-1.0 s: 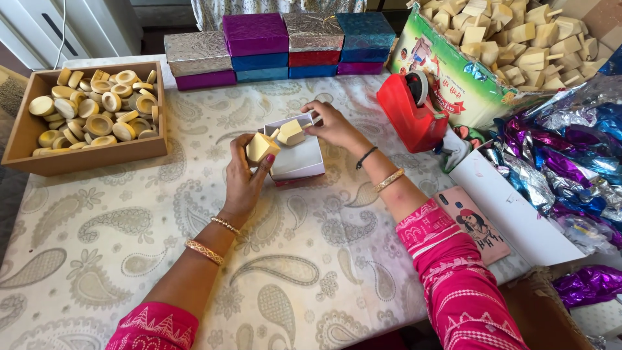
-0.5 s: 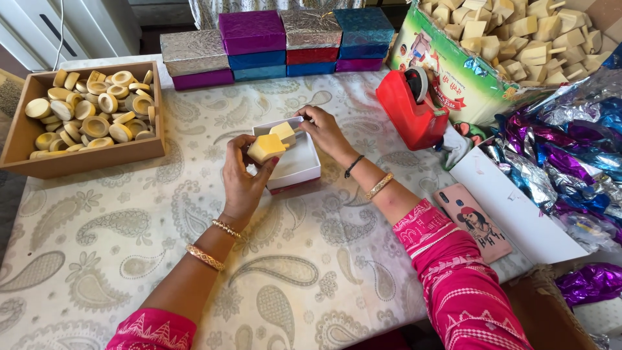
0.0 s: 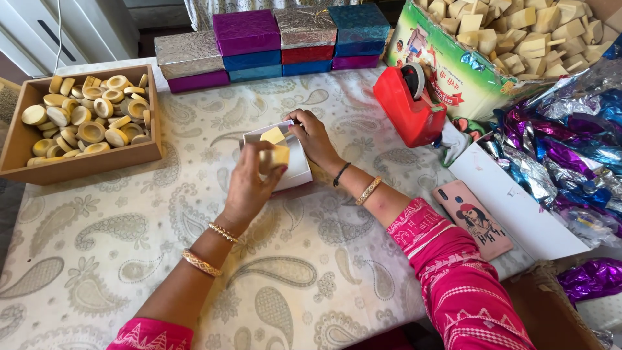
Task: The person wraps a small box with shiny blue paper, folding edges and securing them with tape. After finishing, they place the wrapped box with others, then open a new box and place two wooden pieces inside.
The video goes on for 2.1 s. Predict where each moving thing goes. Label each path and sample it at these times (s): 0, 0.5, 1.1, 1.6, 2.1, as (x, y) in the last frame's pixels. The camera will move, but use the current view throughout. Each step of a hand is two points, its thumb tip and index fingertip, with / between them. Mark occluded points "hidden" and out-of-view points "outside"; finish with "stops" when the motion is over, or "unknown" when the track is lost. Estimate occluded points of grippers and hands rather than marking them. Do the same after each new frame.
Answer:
wooden spinning top: (276, 157) (282, 171) stops
left hand: (283, 166)/(267, 145) (289, 175)/(283, 157) (254, 151)/(247, 144) (279, 164)/(268, 153) (261, 155)/(253, 145)

